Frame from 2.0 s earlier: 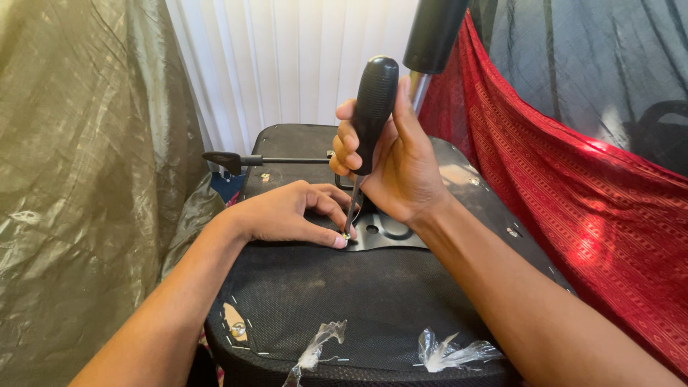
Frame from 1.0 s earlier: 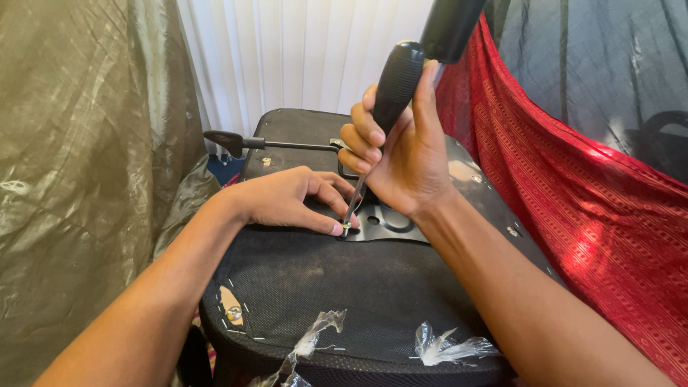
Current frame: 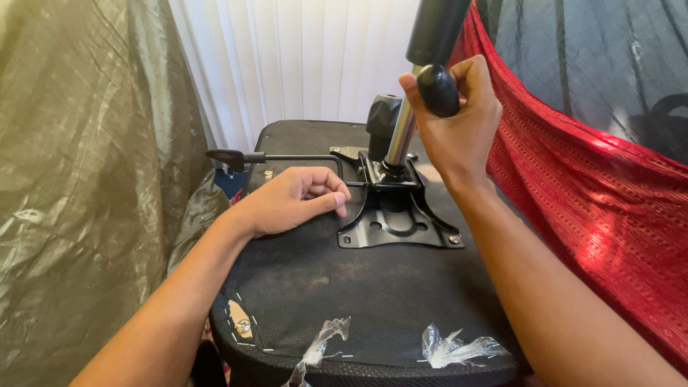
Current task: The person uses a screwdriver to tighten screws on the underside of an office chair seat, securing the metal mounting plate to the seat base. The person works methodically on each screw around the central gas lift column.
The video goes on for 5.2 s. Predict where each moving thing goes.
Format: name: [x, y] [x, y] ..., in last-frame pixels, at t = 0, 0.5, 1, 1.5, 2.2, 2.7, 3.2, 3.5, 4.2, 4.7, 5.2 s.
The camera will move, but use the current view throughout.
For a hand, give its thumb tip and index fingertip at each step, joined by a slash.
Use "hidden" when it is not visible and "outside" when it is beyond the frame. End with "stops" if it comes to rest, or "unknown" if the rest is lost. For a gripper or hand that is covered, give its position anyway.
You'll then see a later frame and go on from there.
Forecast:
black-handled screwdriver: [439, 95] [431, 130] [427, 126] [419, 132] [405, 125] [483, 113] [470, 136] [468, 154] [470, 156] [478, 157] [481, 161]
black office chair seat with gas lift: [374, 254] [386, 254] [390, 246] stops
silver screw: [454, 239] [454, 239] [454, 239] [454, 239] [454, 239] [454, 239] [454, 239] [454, 239] [454, 239] [468, 254] [471, 255]
left hand: [340, 199]/[344, 202] [277, 197]/[268, 192] [281, 187]/[269, 184] [279, 175]/[274, 179] [280, 171]/[273, 166] [398, 156]/[391, 166] [426, 198]/[433, 201] [450, 223]/[445, 221] [452, 241]/[444, 239] [456, 244]/[446, 242] [454, 247]/[447, 243]
right hand: [401, 79]/[440, 91] [397, 125]/[397, 145] [394, 124]/[397, 149] [394, 129]/[399, 151] [382, 124]/[388, 135] [458, 71]/[450, 92] [505, 63]/[458, 94] [486, 78]/[453, 97] [490, 80]/[459, 95] [495, 80]/[467, 99] [519, 67]/[482, 110]

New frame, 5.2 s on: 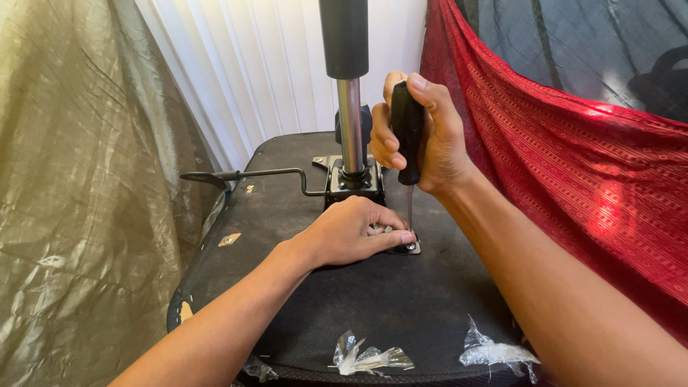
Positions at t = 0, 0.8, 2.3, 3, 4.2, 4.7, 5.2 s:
right hand: [419, 72]/[405, 112] [419, 73]/[384, 122] [422, 65]/[371, 115] [413, 73]/[361, 113] [415, 80]/[395, 101] [428, 79]/[387, 132] [417, 71]/[386, 116]

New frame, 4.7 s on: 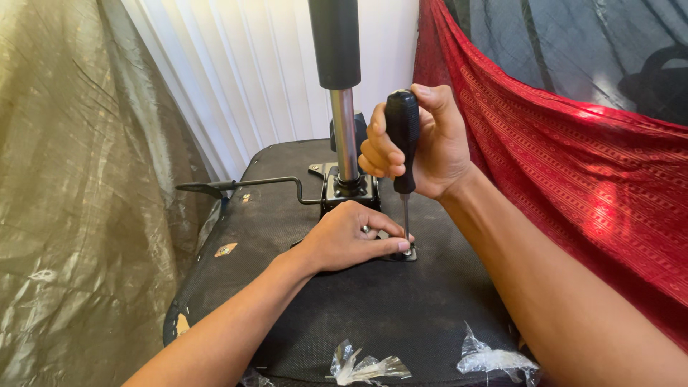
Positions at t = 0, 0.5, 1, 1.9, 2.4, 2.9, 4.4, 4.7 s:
right hand: [423, 83]/[384, 137] [412, 75]/[382, 121] [429, 69]/[392, 115] [433, 70]/[391, 116] [441, 72]/[392, 109] [437, 69]/[387, 114] [423, 61]/[389, 106] [435, 58]/[388, 96]

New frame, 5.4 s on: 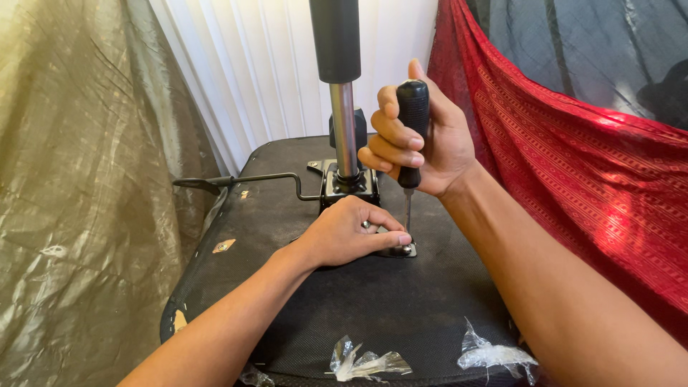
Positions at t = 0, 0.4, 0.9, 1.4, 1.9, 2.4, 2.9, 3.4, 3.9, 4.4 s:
right hand: [426, 59]/[400, 116] [430, 58]/[404, 114] [442, 61]/[398, 105] [420, 63]/[388, 108] [432, 60]/[406, 121] [439, 62]/[398, 107] [429, 68]/[395, 108] [436, 63]/[397, 110] [443, 63]/[396, 102] [445, 57]/[396, 108]

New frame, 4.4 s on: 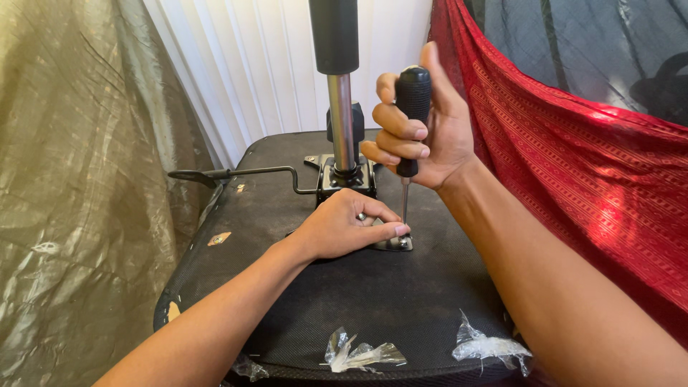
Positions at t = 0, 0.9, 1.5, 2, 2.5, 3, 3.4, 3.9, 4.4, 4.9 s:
left hand: [401, 232]/[402, 231] [400, 236]/[398, 234] [397, 230]/[399, 227] [399, 230]/[399, 227] [399, 232]/[402, 228] [398, 235]/[399, 232] [388, 212]/[393, 219] [352, 189]/[374, 199] [361, 191]/[381, 204] [392, 220]/[396, 220]
right hand: [445, 50]/[396, 101] [426, 55]/[393, 101] [440, 52]/[400, 102] [443, 50]/[398, 95] [447, 51]/[401, 95] [443, 52]/[393, 95] [415, 57]/[376, 98] [425, 54]/[383, 103] [435, 50]/[388, 96] [443, 48]/[404, 107]

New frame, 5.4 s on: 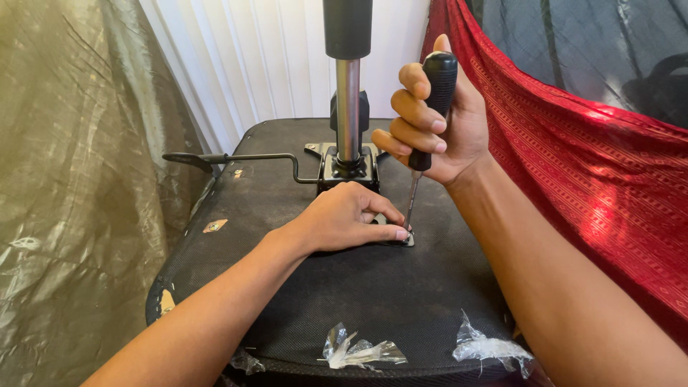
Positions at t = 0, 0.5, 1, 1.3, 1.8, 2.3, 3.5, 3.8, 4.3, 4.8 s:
black-handled screwdriver: [425, 142] [419, 144] [412, 148] [405, 150] [412, 147] [404, 149] [392, 153] [394, 156] stops
silver screw: [407, 235] [404, 234] [401, 234] [398, 233] [399, 236] [397, 233] [390, 237] stops
left hand: [401, 238]/[399, 227] [400, 237]/[397, 229] [399, 237]/[394, 228] [391, 237]/[390, 229] [393, 238]/[392, 229] [392, 239]/[386, 229] [383, 237]/[382, 232] [383, 235]/[386, 225] [379, 238]/[381, 229] [378, 239]/[380, 226]
right hand: [453, 39]/[431, 101] [453, 43]/[419, 94] [451, 54]/[404, 98] [427, 49]/[406, 114] [447, 42]/[414, 103] [446, 48]/[395, 105] [415, 61]/[379, 112] [400, 60]/[397, 135] [427, 57]/[392, 121] [414, 54]/[401, 130]

